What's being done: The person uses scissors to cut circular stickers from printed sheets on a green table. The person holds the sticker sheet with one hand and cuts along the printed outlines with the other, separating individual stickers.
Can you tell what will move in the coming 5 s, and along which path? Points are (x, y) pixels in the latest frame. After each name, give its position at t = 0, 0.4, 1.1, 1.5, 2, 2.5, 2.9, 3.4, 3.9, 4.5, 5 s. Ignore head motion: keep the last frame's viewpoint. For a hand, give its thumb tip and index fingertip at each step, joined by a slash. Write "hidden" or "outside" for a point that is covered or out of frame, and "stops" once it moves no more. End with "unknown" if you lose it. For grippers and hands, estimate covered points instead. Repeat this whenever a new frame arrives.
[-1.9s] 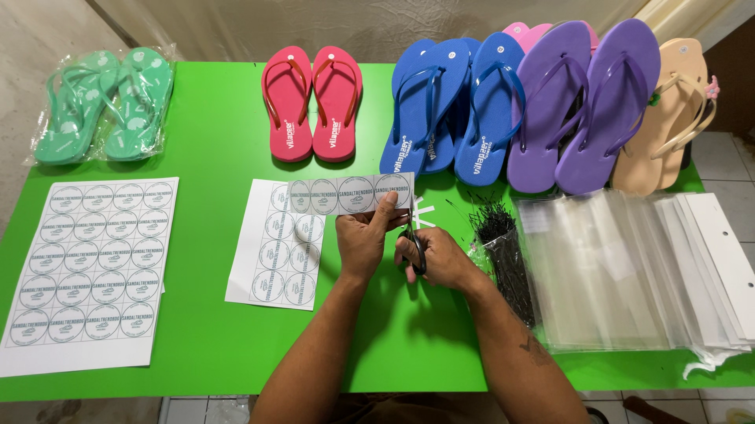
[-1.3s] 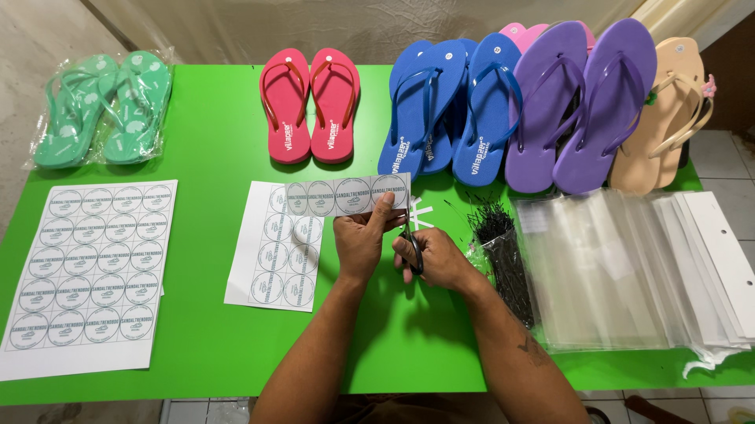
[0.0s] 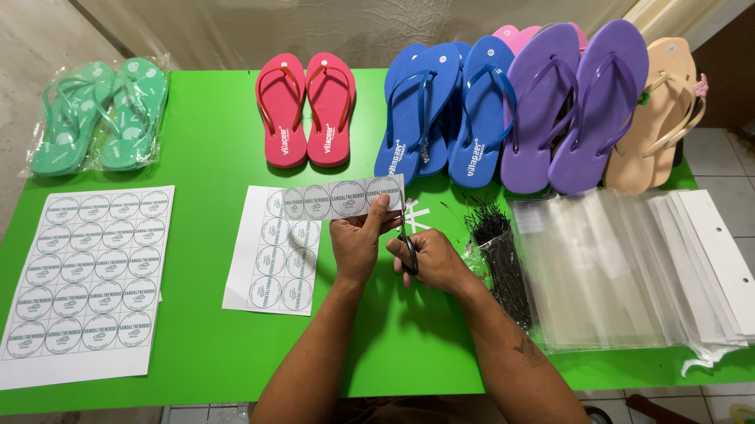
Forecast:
left hand: (381, 198)/(386, 197) (380, 197)/(385, 196) (384, 199)/(388, 199) (390, 204)/(392, 204) (390, 203)/(393, 204) (389, 202)/(393, 203) (388, 202)/(392, 202) (388, 201)/(392, 201) (395, 206)/(399, 208) stops

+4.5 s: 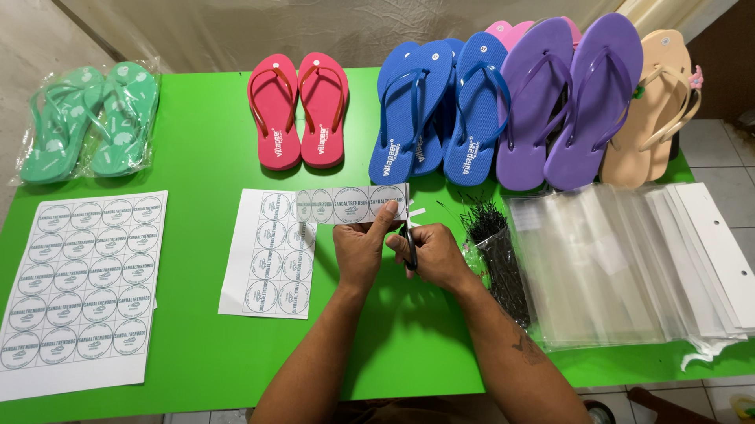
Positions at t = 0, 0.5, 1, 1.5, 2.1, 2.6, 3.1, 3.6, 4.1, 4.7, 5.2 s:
strip of four round stickers: (346, 205) (346, 205) (345, 205) (345, 205) (348, 206) (360, 198) (336, 186) (364, 195) stops
black-handled scissors: (409, 234) (409, 234) (409, 233) (408, 232) (454, 210) (463, 209) (421, 226) (409, 244) stops
left hand: (390, 206)/(394, 209) (390, 206)/(394, 209) (389, 205)/(393, 212) (388, 206)/(393, 209) (396, 209)/(396, 206) (379, 200)/(381, 204) (350, 190)/(355, 187) (381, 200)/(388, 202) stops
right hand: (390, 240)/(404, 261) (389, 239)/(404, 262) (389, 240)/(404, 262) (388, 238)/(404, 262) (420, 212)/(427, 198) (432, 208)/(451, 191) (416, 228)/(400, 242) (392, 253)/(398, 268) (394, 247)/(399, 266) stops

